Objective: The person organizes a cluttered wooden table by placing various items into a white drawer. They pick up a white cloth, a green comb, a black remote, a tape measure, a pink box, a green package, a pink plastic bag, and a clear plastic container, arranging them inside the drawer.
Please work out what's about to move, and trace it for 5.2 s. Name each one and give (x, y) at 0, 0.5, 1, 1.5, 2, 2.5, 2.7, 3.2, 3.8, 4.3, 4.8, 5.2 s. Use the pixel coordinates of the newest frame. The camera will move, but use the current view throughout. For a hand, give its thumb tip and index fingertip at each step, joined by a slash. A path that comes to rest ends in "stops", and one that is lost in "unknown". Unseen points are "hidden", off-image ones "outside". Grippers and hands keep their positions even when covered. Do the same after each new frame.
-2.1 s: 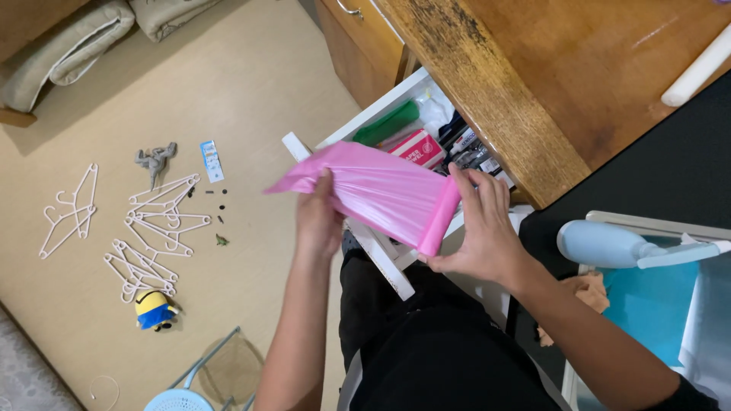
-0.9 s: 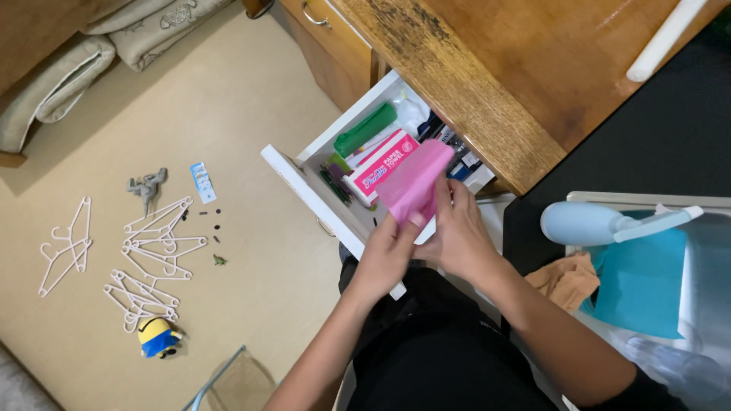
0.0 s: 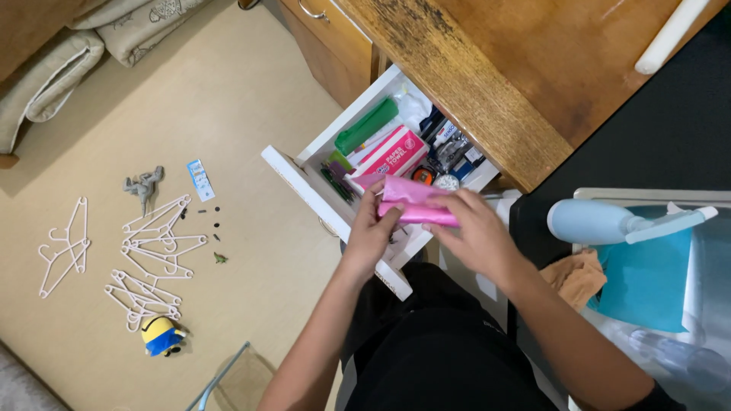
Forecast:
pink plastic bag roll: (419, 207) (418, 207) (395, 232) (398, 253) (437, 175) (492, 121) (481, 110) (387, 154) (296, 228) (281, 257) (310, 241) (334, 224)
left hand: (403, 209)/(392, 181) (406, 200)/(385, 176) (395, 211)/(388, 184) (369, 229)/(360, 205) (386, 126)/(380, 100) (441, 77)/(446, 80) (415, 79)/(430, 84) (346, 158)/(349, 151) (278, 230)/(269, 215) (282, 239)/(285, 224) (293, 240)/(296, 229) (329, 227)/(310, 211)
right hand: (429, 229)/(432, 202) (436, 218)/(438, 204) (414, 237)/(422, 186) (405, 239)/(402, 225) (500, 194)/(496, 191) (581, 114)/(576, 119) (578, 91)/(572, 96) (440, 95)/(438, 99) (301, 263)/(267, 196) (295, 296)/(242, 248) (312, 245)/(303, 209) (331, 215)/(326, 198)

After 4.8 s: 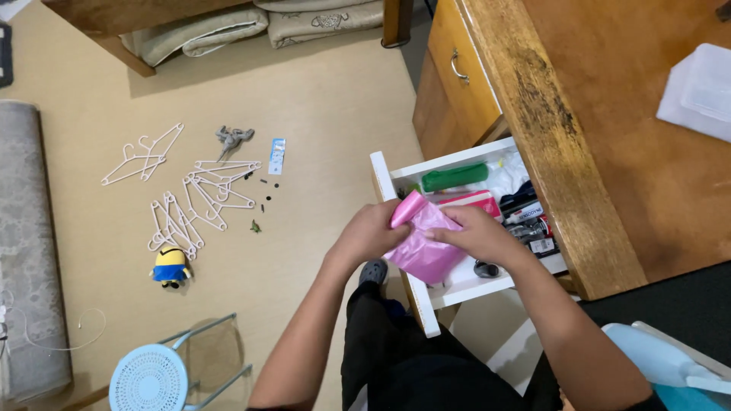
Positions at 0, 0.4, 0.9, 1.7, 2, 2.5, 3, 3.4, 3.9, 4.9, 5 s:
pink plastic bag roll: (424, 235) (453, 232) (475, 227) (474, 224) (472, 214) (473, 214) (468, 214) (468, 216) (482, 189) (472, 177) (472, 177)
left hand: (412, 226)/(415, 219) (450, 232)/(439, 210) (457, 219)/(458, 202) (458, 208)/(445, 188) (448, 208)/(446, 191) (449, 215)/(446, 190) (447, 216)/(447, 200) (447, 219)/(450, 210) (464, 198)/(467, 186) (471, 199)/(468, 181) (473, 214)/(474, 199)
right hand: (430, 239)/(428, 206) (458, 223)/(454, 208) (494, 216)/(497, 196) (517, 202)/(501, 192) (505, 213)/(506, 193) (502, 218)/(503, 197) (498, 219)/(498, 204) (488, 224)/(493, 212) (484, 196)/(494, 195) (469, 278)/(472, 268) (490, 301)/(489, 289)

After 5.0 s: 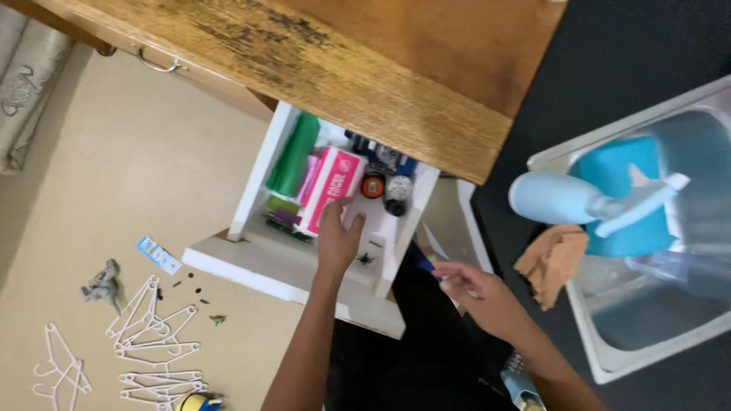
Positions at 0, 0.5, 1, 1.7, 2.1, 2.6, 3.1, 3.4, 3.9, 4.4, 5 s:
pink plastic bag roll: (310, 178) (310, 178) (310, 178) (310, 178) (310, 178) (310, 178) (330, 150) (335, 155) (334, 156) (333, 175) (333, 175)
clear plastic container: outside outside outside outside outside outside hidden hidden hidden outside (162, 223)
white drawer: (322, 219) (338, 233) (337, 234) (321, 222) (344, 210) (350, 223) stops
left hand: (357, 214)/(343, 199) (317, 301)/(309, 292) (331, 300)/(282, 292) (325, 297)/(308, 260) (334, 232)/(318, 231) (326, 185)/(329, 195) (329, 180)/(328, 181) (333, 180)/(326, 180) (335, 172)/(335, 186) (312, 195)/(312, 198) (278, 199)/(294, 181)
right hand: (444, 285)/(434, 267) (424, 361)/(407, 331) (380, 346)/(364, 324) (354, 294)/(366, 269) (378, 77)/(398, 50) (399, 16)/outside (396, 10)/outside (398, 14)/outside (395, 14)/outside outside (304, 203)/(355, 164)

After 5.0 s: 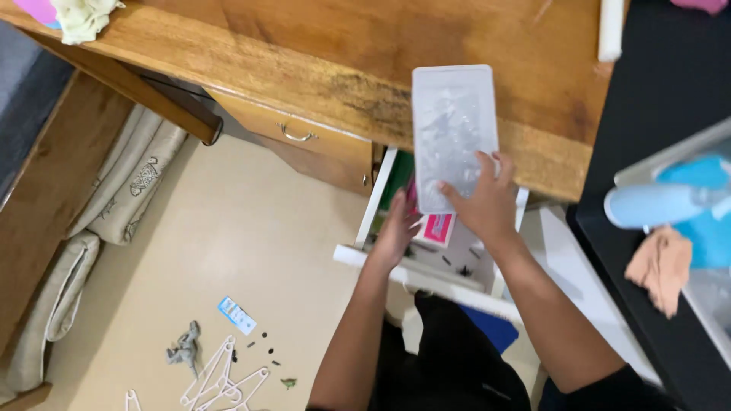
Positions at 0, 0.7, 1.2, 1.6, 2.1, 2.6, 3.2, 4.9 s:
clear plastic container: (456, 138) (457, 250) (520, 226) (524, 247) (515, 255) (512, 271) (481, 197) (499, 175)
long white roll: (611, 29) (611, 29) (611, 29) (611, 29) (611, 29) (611, 29) (611, 29) outside
white drawer: (436, 237) (436, 237) (436, 237) (436, 237) (436, 237) (436, 237) (437, 229) (450, 207)
left hand: (400, 198)/(403, 188) (435, 313)/(415, 255) (497, 296)/(488, 304) (529, 307)/(523, 331) (526, 317)/(513, 334) (512, 303)/(495, 295) (483, 279)/(455, 258) (491, 224)/(440, 224)
right hand: (441, 186)/(481, 154) (449, 338)/(486, 278) (560, 267)/(547, 236) (576, 278)/(551, 248) (573, 285)/(547, 255) (568, 280)/(538, 281) (512, 203)/(516, 192) outside

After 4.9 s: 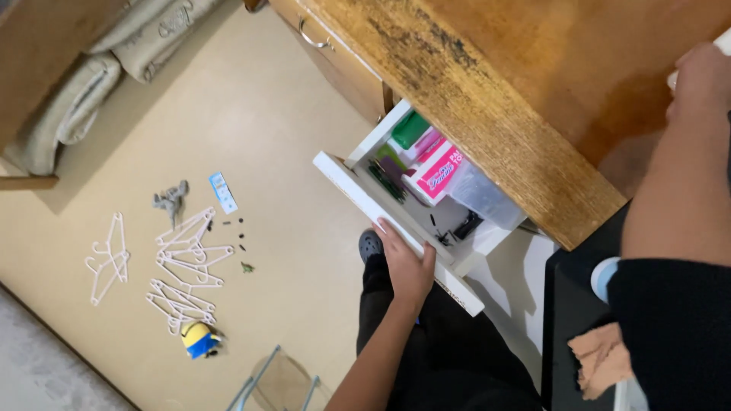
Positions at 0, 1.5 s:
long white roll: (702, 59) (383, 248)
white drawer: (420, 205) (407, 224)
left hand: (428, 244)/(378, 221) (416, 264)/(365, 242)
right hand: (716, 51)/outside (420, 253)/(419, 245)

